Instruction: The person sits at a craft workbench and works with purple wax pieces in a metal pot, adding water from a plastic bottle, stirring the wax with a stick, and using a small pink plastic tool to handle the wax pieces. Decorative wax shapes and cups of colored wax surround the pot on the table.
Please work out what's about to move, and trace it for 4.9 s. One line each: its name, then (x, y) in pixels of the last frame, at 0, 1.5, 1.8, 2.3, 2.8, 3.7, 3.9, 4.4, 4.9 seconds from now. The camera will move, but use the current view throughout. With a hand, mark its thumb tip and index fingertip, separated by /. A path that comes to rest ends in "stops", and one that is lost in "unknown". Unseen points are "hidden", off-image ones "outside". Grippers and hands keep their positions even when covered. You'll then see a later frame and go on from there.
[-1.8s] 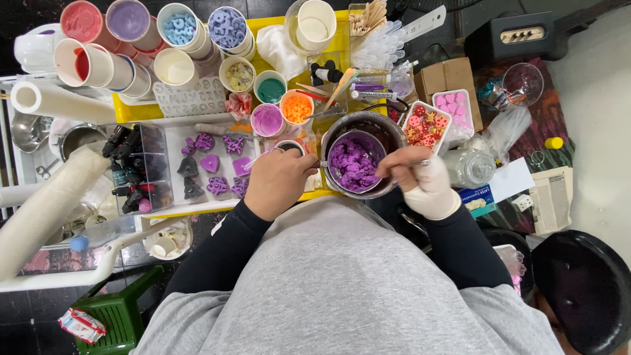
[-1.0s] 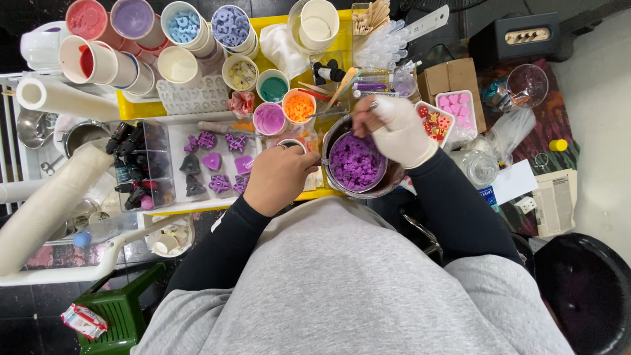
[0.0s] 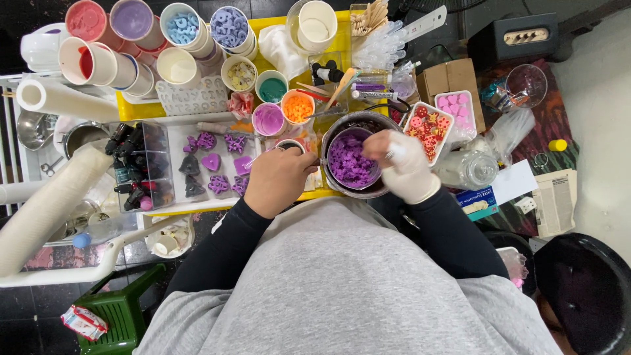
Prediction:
thin metal stirring rod: (376, 156) (379, 157) (388, 150) (377, 171) (386, 169) (383, 164) (387, 167) (363, 169) (389, 167)
right hand: (378, 160)/(370, 159) (374, 154)/(374, 158) (391, 146)/(391, 151) (373, 170)/(371, 174) (391, 165)/(389, 166) (378, 155)/(377, 160) (385, 158)/(389, 164) (356, 167)/(356, 174) (391, 164)/(391, 168)

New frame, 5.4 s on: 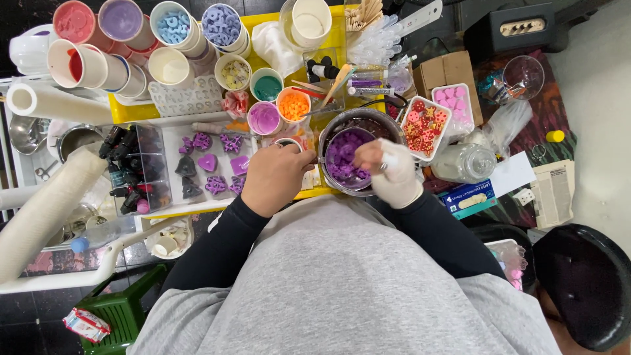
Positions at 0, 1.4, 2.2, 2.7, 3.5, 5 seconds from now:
thin metal stirring rod: (367, 166) (363, 178) (365, 178) (387, 169) (364, 134) (370, 181)
right hand: (363, 163)/(360, 164) (359, 179)/(359, 182) (364, 179)/(360, 183) (390, 167)/(390, 176) (366, 134)/(360, 135) (366, 185)/(370, 188)

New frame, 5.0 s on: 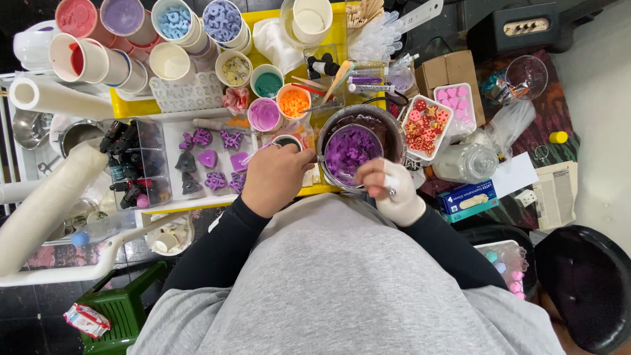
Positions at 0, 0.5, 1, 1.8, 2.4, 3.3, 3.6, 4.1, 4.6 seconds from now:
thin metal stirring rod: (370, 180) (383, 180) (381, 166) (391, 151) (398, 143) (389, 141) stops
pink plastic pipette: (248, 154) (248, 154) (248, 154) (248, 154) (268, 145) (228, 130) (301, 164) (326, 172) (331, 184)
left hand: (312, 166)/(309, 160) (313, 166)/(309, 161) (313, 168)/(309, 162) (310, 162)/(308, 150) (271, 153)/(266, 147) (255, 168)/(257, 160) (320, 179)/(324, 171) (325, 168)/(337, 163) (325, 171)/(335, 178)
right hand: (365, 184)/(370, 187) (395, 178)/(393, 184) (378, 164)/(379, 161) (406, 152)/(404, 152) (403, 153)/(426, 128) (426, 163)/(446, 156) (350, 193)/(347, 176) (345, 204)/(347, 197) (344, 212)/(346, 203)

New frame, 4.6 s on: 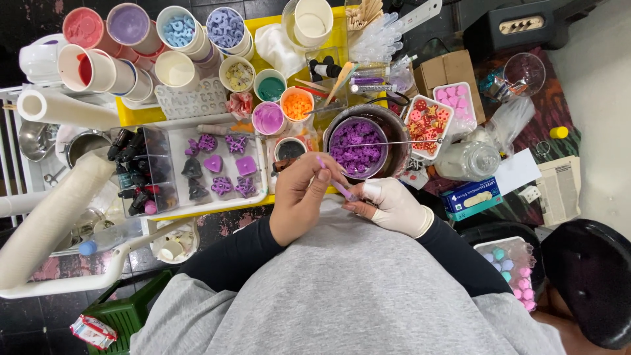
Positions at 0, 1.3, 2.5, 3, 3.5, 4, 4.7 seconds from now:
pink plastic pipette: (335, 181) (389, 169) (414, 169) (403, 164) (419, 152) (418, 147) (417, 145)
left hand: (327, 170)/(337, 177) (341, 169)/(349, 159) (388, 175)/(388, 166) (379, 167)/(381, 160) (377, 168)/(378, 161) (374, 168)/(375, 165) (375, 171)/(379, 163)
right hand: (347, 211)/(349, 202) (419, 175)/(409, 166) (397, 176)/(404, 172) (377, 175)/(388, 162) (410, 157)/(411, 157) (406, 155)/(405, 149) (403, 152)/(403, 150)

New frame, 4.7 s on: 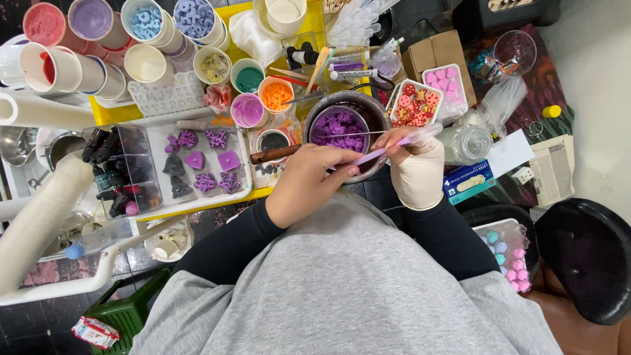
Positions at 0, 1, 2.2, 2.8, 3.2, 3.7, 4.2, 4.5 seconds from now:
pink plastic pipette: (390, 147) (387, 139) (308, 123) (307, 121) (297, 122) (312, 126) (283, 134) (281, 149)
left hand: (358, 170)/(363, 160) (357, 170)/(355, 161) (303, 115)/(307, 109) (332, 146)/(330, 135) (322, 141)/(321, 132) (336, 153)/(333, 136) (329, 154)/(314, 139) (328, 154)/(311, 145)
right hand: (388, 147)/(388, 146) (381, 148)/(378, 142) (340, 175)/(339, 168) (349, 163)/(351, 158) (346, 165)/(350, 160) (345, 166)/(352, 163) (346, 162)/(351, 159) (346, 158)/(352, 154)

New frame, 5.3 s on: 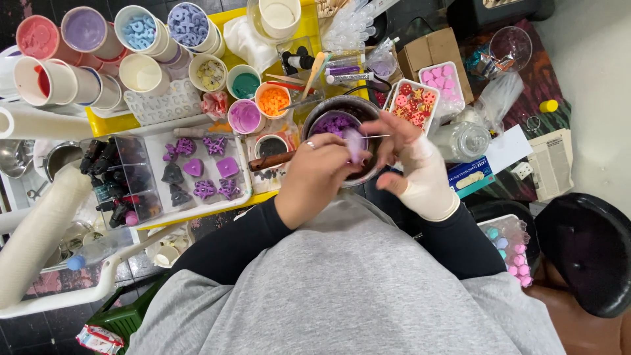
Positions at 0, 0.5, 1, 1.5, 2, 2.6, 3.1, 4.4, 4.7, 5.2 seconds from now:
thin metal stirring rod: (371, 136) (371, 136) (368, 136) (368, 127) (367, 120) (368, 122) (372, 156) (364, 173) (365, 171) (368, 151)
pink plastic pipette: (354, 146) (433, 178) (387, 159) (396, 136) (389, 124) (383, 125) (372, 117) stops
left hand: (358, 168)/(365, 155) (326, 154)/(327, 138) (290, 159)/(284, 145) (291, 160)/(282, 146) (290, 160)/(284, 153) (287, 165)/(284, 155) (290, 165)/(287, 156) (296, 160)/(296, 151) stops
right hand: (380, 174)/(381, 122) (426, 179)/(442, 172) (382, 164)/(386, 155) (394, 137)/(404, 133) (387, 128)/(392, 119) (408, 107)/(396, 101) (379, 160)/(377, 155) (366, 190)/(376, 185) (364, 184)/(370, 177) (370, 151)/(375, 148)

